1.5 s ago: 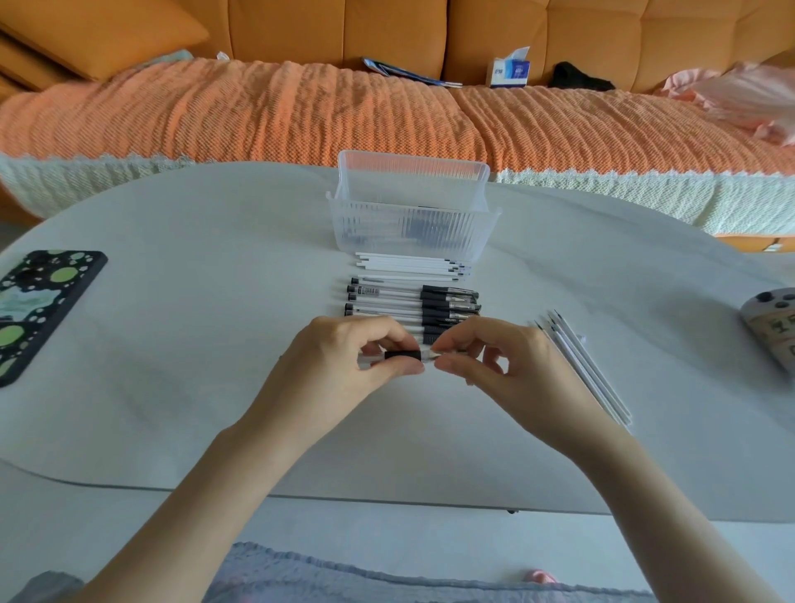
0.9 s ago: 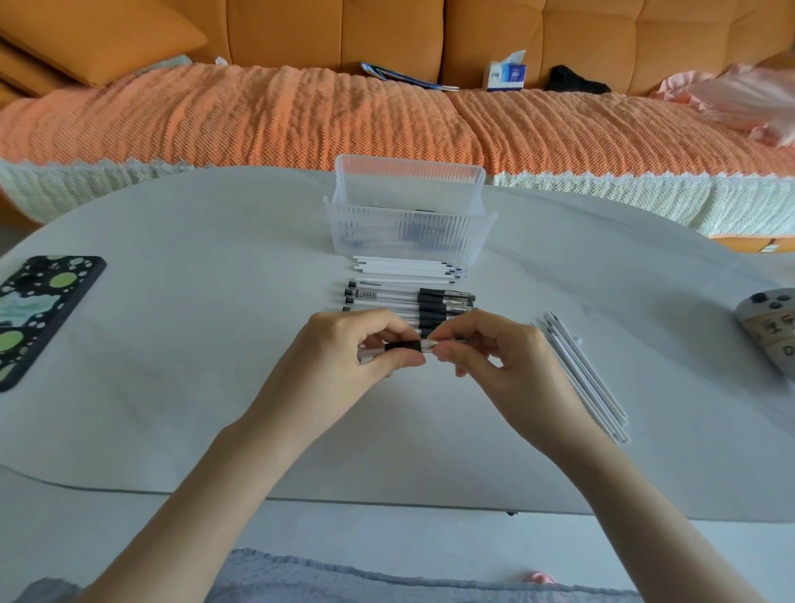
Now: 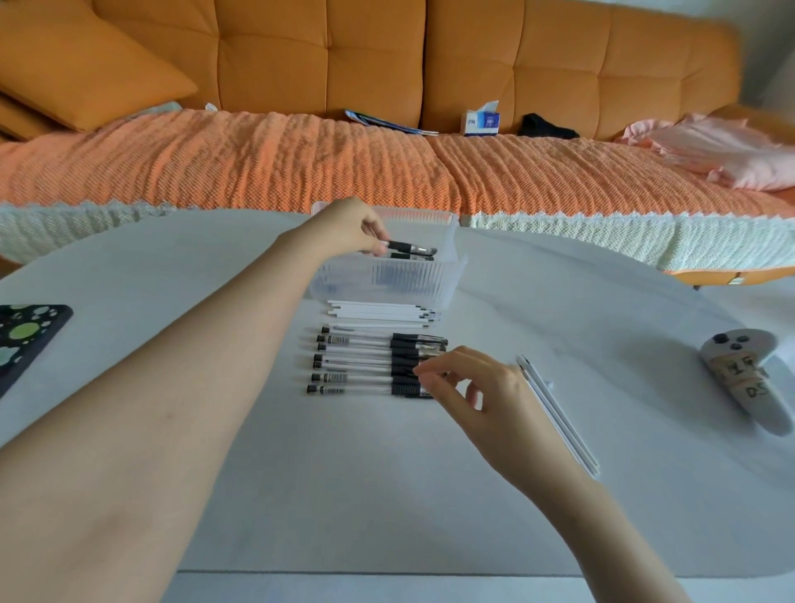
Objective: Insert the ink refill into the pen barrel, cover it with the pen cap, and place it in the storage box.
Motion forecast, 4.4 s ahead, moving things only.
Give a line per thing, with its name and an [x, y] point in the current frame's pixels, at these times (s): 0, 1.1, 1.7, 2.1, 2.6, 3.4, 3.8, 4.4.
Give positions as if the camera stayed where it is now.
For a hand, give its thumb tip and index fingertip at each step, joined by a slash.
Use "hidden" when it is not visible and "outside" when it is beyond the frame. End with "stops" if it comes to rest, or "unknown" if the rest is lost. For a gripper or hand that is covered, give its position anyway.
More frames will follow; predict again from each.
clear pen with black grip: [375, 390] [380, 397] [357, 401] [353, 409] [349, 408] [338, 416] [330, 405] [338, 411]
clear pen cap with black clip: hidden [437, 399] [422, 397] [421, 399] [417, 396] [415, 403] [424, 408] [412, 437]
silver cone pen tip: hidden hidden hidden hidden hidden hidden [395, 397] [404, 411]
left hand: [387, 249]/[386, 245] [385, 399]/[394, 382] [417, 409]/[408, 394] [422, 410]/[410, 403] [422, 406]/[409, 400] [418, 412]/[408, 409] [387, 409]/[378, 385] [399, 422]/[395, 409]
right hand: [426, 377]/[413, 379] [434, 400]/[431, 391] [423, 389]/[419, 399] [424, 397]/[420, 408] [425, 391]/[418, 408] [418, 407]/[416, 413] [421, 420]/[426, 412] [403, 409]/[400, 413]

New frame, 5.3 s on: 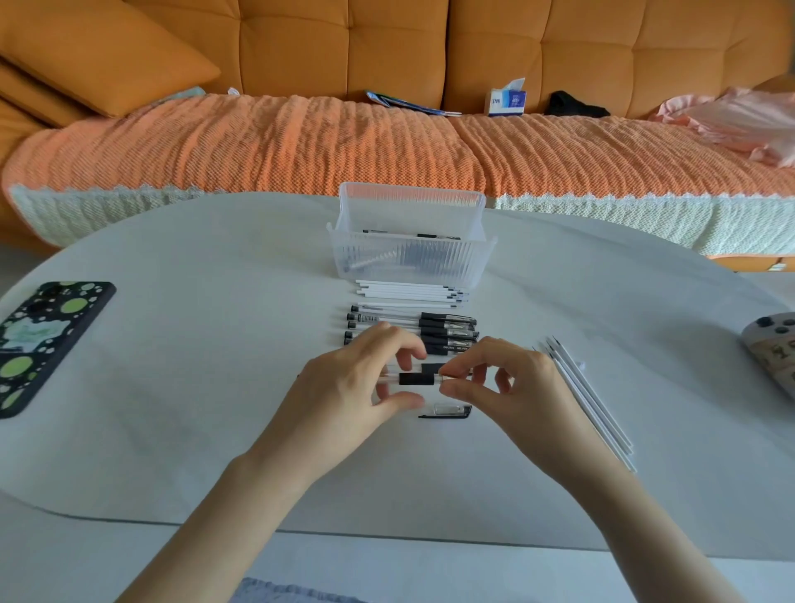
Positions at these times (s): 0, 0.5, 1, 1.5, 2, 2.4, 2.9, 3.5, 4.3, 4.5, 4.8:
clear pen with black grip: [383, 379] [380, 379] [378, 379] [372, 375] [364, 375] [376, 381] [380, 384] [378, 387] [372, 383] [369, 381] [367, 378]
thin white ink refill: hidden hidden hidden hidden [427, 355] [436, 354] [456, 342] [571, 406] [576, 410] hidden hidden
left hand: [431, 402]/[422, 361] [416, 391]/[411, 370] [416, 387]/[410, 372] [411, 386]/[407, 371] [403, 373]/[397, 361] [416, 377]/[407, 362] [421, 380]/[415, 368] [422, 394]/[417, 380] [414, 390]/[412, 378] [412, 386]/[407, 372] [410, 384]/[405, 371]
right hand: [441, 384]/[440, 381] [442, 380]/[441, 377] [443, 381]/[443, 374] [454, 370]/[454, 363] [438, 391]/[441, 390] [447, 355]/[444, 350] [480, 328]/[473, 335] [550, 343]/[546, 350] [545, 342]/[536, 346] [504, 324]/[496, 328] [449, 288]/[438, 290]

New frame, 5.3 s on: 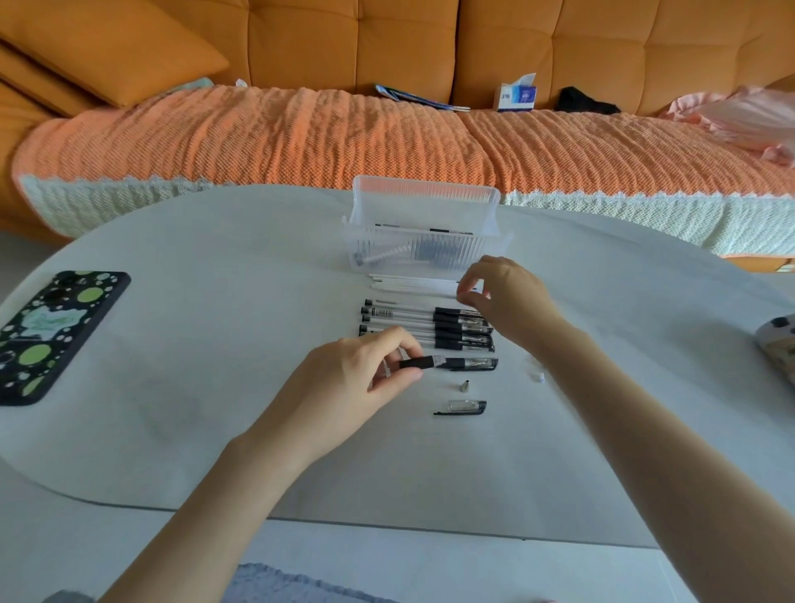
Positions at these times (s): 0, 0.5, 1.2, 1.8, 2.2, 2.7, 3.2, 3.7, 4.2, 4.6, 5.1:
clear pen with black grip: [380, 369] [348, 351] [348, 349] [376, 367] [369, 380] [368, 379] [364, 377] [344, 372] [368, 383] stops
silver cone pen tip: [465, 387] [465, 387] [465, 387] [465, 387] [465, 387] [465, 387] [465, 387] [465, 387] [465, 387] [466, 385] [462, 362]
thin white ink refill: [422, 298] [460, 333] [465, 325] [454, 348] [434, 368] stops
left hand: [422, 372]/[419, 360] [387, 344]/[386, 334] [390, 344]/[386, 334] [415, 372]/[431, 348] [450, 382]/[437, 358] [451, 378]/[436, 364] [441, 372]/[438, 375] [412, 358]/[408, 367] [437, 385]/[430, 379] [425, 387]/[438, 376] [423, 383]/[425, 370]
right hand: [462, 290]/[461, 292] [523, 331]/[512, 328] [524, 323]/[514, 322] [480, 345]/[471, 334] [443, 367]/[438, 366] [449, 359]/[446, 373] [449, 366]/[442, 375] [516, 367]/[516, 374] [514, 382]/[510, 374] [466, 382]/[459, 372] [464, 362]/[461, 354]

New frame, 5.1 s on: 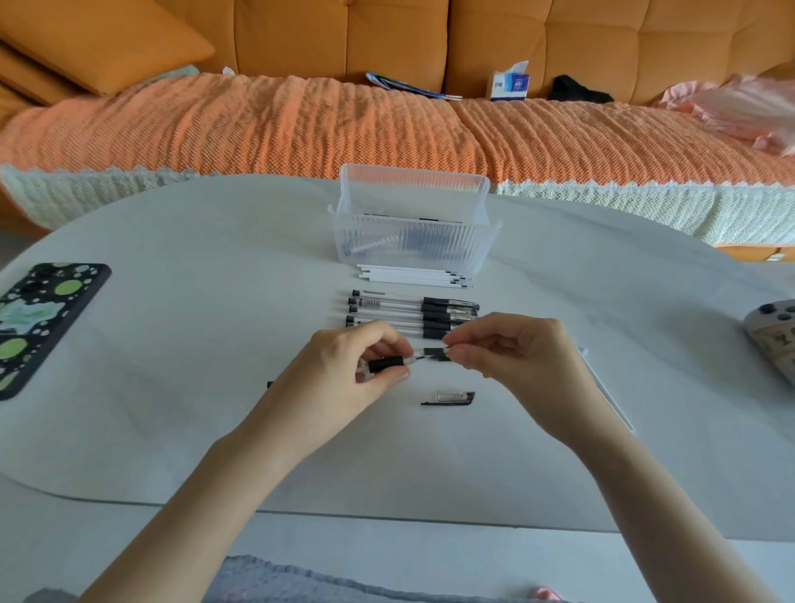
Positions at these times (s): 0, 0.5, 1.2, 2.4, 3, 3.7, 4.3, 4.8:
clear pen with black grip: [353, 370] [357, 372] [367, 373] [373, 366] [373, 365] [374, 367] [357, 363] [357, 365]
clear pen cap with black clip: [448, 398] [448, 398] [448, 398] [448, 398] [448, 398] [448, 398] [447, 400] [461, 359]
silver cone pen tip: [447, 351] [424, 358] [429, 367] [438, 359] [438, 358] [440, 360] [429, 355] [432, 358]
right hand: [450, 351]/[447, 343] [430, 361]/[424, 354] [428, 346]/[428, 377] [432, 360]/[434, 354] [439, 360]/[438, 364] [438, 359]/[438, 367] [444, 407]/[447, 392] [465, 367]/[469, 358]

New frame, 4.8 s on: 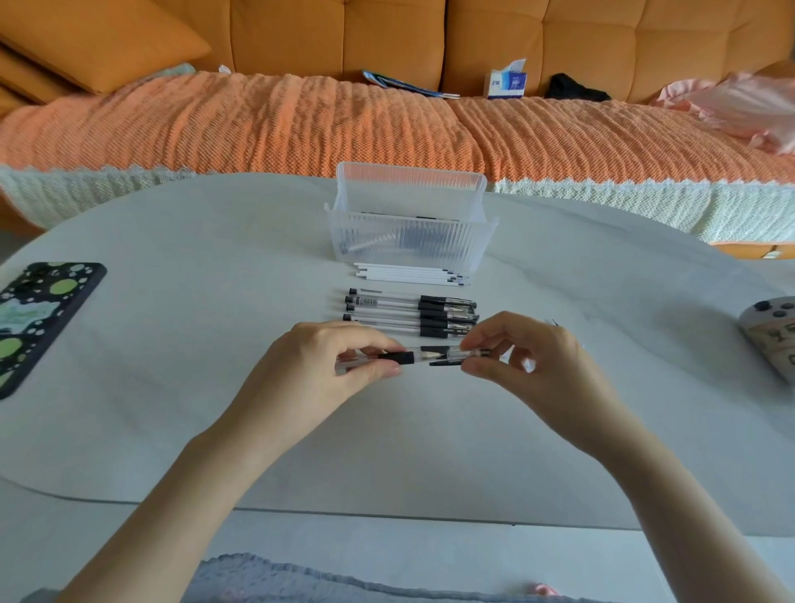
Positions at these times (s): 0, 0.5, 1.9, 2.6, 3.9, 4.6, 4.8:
clear pen with black grip: [354, 363] [374, 364] [390, 209] [411, 215] stops
clear pen with black grip: [422, 351] [422, 351] [422, 351] [421, 344] [388, 357] [364, 357] [352, 350]
clear pen cap with black clip: [457, 357] [444, 360] [443, 205] [448, 217] stops
clear pen cap with black clip: hidden hidden hidden [470, 350] [449, 359] [452, 355] [456, 369]
silver cone pen tip: hidden hidden hidden hidden hidden [427, 362] [416, 347]
left hand: [403, 369]/[404, 355] [405, 376]/[413, 367] [406, 224]/[405, 206] [427, 186]/[432, 191] [448, 368]/[436, 360] [433, 375]/[407, 360] [403, 356]/[392, 340]
right hand: [462, 365]/[466, 356] [443, 367]/[443, 357] [452, 351]/[444, 351] [462, 349]/[453, 349] [444, 355]/[438, 367] [453, 361]/[451, 363] [451, 375]/[450, 369]

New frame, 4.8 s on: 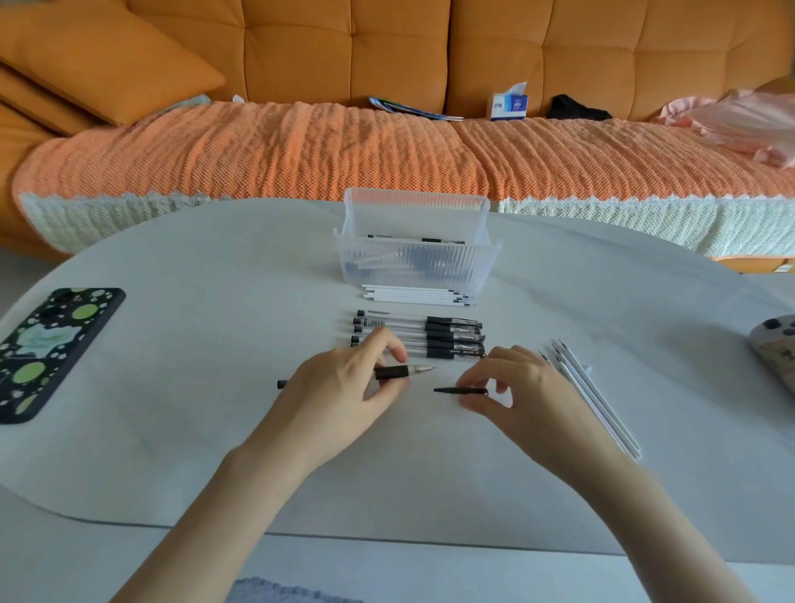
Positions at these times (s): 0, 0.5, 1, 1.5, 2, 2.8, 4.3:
clear pen with black grip: [360, 377] [379, 382] [377, 383] [380, 376] stops
clear pen cap with black clip: [462, 390] [449, 406] stops
silver cone pen tip: [422, 369] [441, 379] [443, 381] [450, 372] [453, 371] [452, 372] [456, 383]
left hand: [409, 378]/[399, 363] [425, 390]/[417, 381] [423, 396]/[424, 389] [422, 377]/[419, 364] [434, 394]/[427, 364] [418, 391]/[415, 372] [422, 380]/[417, 370]
right hand: [457, 396]/[457, 390] [438, 384]/[435, 393] [438, 386]/[436, 387] [445, 381]/[444, 378] [447, 381]/[444, 373] [444, 373]/[446, 376] [450, 358]/[446, 360]

